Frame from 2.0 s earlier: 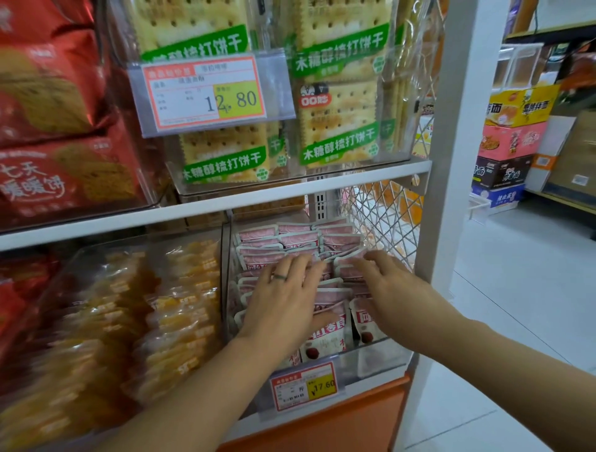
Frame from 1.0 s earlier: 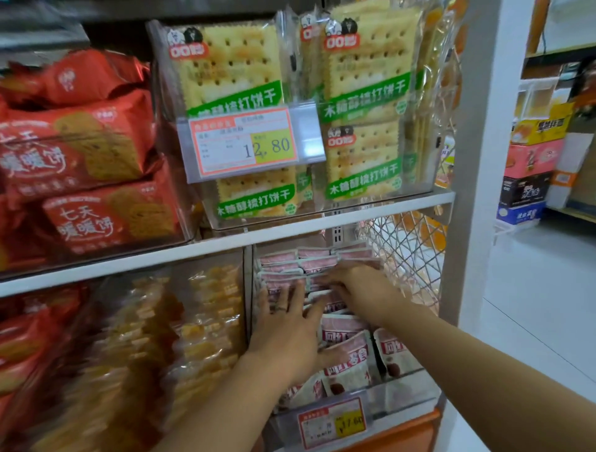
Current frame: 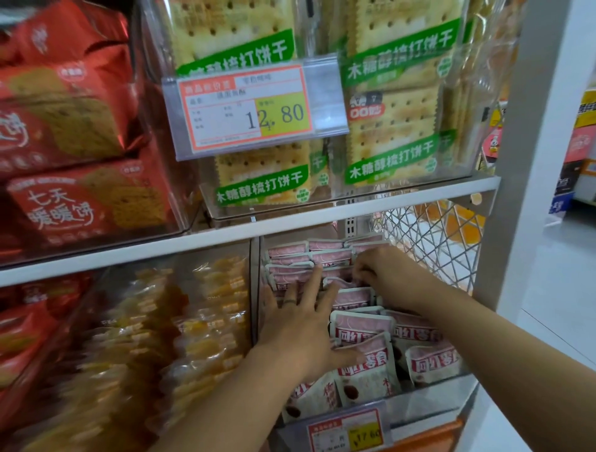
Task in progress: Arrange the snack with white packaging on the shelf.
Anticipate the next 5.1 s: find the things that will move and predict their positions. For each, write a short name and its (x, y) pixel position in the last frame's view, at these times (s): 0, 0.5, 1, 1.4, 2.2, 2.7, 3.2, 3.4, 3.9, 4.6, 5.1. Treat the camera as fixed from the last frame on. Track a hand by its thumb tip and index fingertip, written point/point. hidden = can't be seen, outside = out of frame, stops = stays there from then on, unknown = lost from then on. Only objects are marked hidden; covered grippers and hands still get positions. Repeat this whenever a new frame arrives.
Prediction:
white and pink snack packet: (401, 292) (401, 292) (401, 292) (401, 292) (401, 292) (401, 292) (401, 292) (401, 292) (401, 292) (424, 300) (438, 304)
left hand: (367, 351)/(339, 275) (369, 360)/(337, 285) (361, 351)/(326, 266) (359, 350)/(327, 266) (355, 352)/(328, 267) (363, 346)/(360, 279) (370, 362)/(360, 291) (361, 370)/(358, 297) (411, 312)/(416, 287) (425, 304)/(409, 319) (434, 297)/(435, 300)
right hand: (362, 270)/(361, 282) (362, 281)/(369, 293) (356, 262)/(348, 267) (349, 261)/(341, 269) (363, 254)/(358, 265) (399, 348)/(382, 290) (383, 323)/(376, 277) (379, 322)/(373, 276) (458, 359)/(429, 325) (458, 396)/(423, 339) (449, 398)/(421, 342)

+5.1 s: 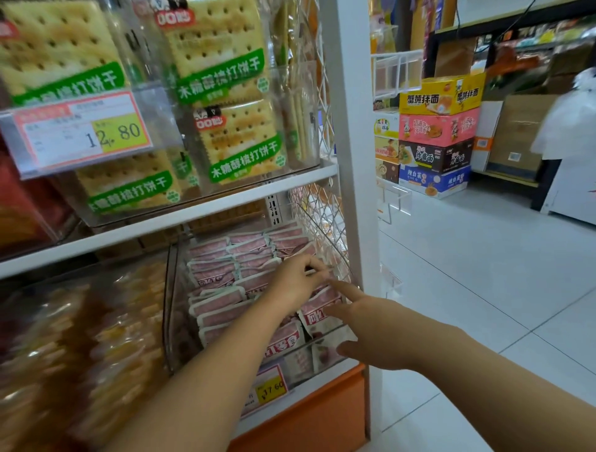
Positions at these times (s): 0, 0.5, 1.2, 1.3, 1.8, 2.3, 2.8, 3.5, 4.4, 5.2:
white and pink snack packet: (317, 271) (317, 270) (313, 268) (310, 271) (302, 273) stops
left hand: (328, 267)/(330, 269) (319, 274)/(319, 277) (318, 272)/(323, 276) (310, 251)/(317, 252) (279, 247)/(284, 245) (294, 242)/(297, 239) (299, 240)/(298, 237) (295, 258)/(284, 274) (286, 239)/(300, 237) (297, 251)/(304, 252)
right hand: (334, 343)/(317, 305) (323, 318)/(308, 279) (320, 319)/(302, 283) (318, 320)/(305, 283) (316, 315)/(302, 280) stops

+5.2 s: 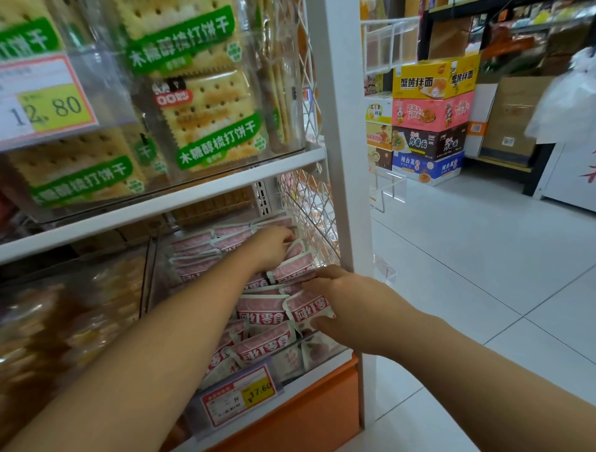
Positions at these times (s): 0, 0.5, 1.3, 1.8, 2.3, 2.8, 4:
left hand: (287, 243)/(294, 244) (285, 244)/(294, 247) (301, 264)/(303, 235) (273, 340)/(272, 301) (261, 306)/(256, 268) (228, 330)/(220, 282) (212, 321)/(197, 288)
right hand: (306, 309)/(287, 271) (303, 308)/(288, 273) (312, 311)/(294, 274) (298, 316)/(274, 273) (291, 290)/(259, 266) (238, 326)/(225, 290) (231, 313)/(226, 305)

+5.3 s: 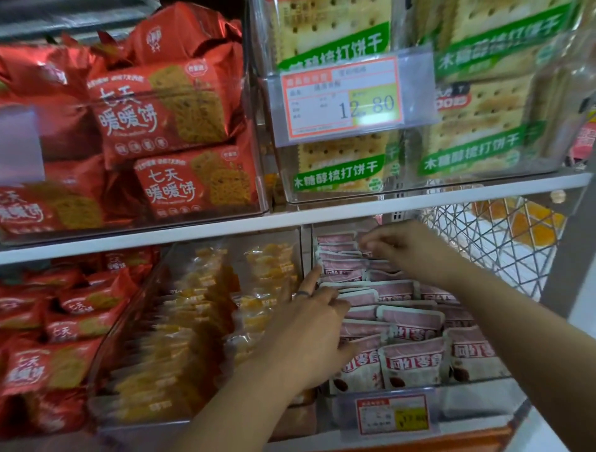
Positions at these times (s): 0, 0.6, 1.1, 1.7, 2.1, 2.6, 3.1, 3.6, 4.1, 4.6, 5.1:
white and pink snack packet: (343, 271) (343, 271) (340, 281) (334, 284) (346, 272) stops
left hand: (372, 338)/(352, 293) (392, 354)/(364, 276) (376, 364)/(363, 280) (376, 361)/(359, 280) (377, 356)/(355, 280) (371, 357)/(355, 283) (430, 359)/(434, 347) (431, 324)/(425, 316) (430, 330)/(418, 318) (436, 340)/(419, 330) (505, 395)/(492, 366)
right hand: (367, 245)/(357, 245) (378, 278)/(365, 278) (361, 286)/(355, 290) (352, 279)/(342, 281) (376, 263)/(361, 261) (412, 325)/(396, 289) (477, 361)/(445, 344) (468, 346)/(445, 310) (465, 352)/(440, 311) (467, 349)/(441, 319) (562, 388)/(554, 372)

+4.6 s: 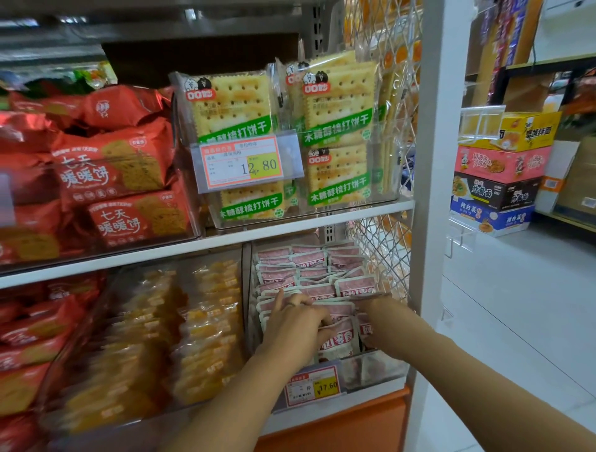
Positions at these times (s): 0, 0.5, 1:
left hand: (342, 325)/(334, 320) (384, 357)/(381, 339) (399, 368)/(397, 343)
right hand: (368, 331)/(352, 310) (416, 344)/(413, 335) (402, 366)/(387, 331)

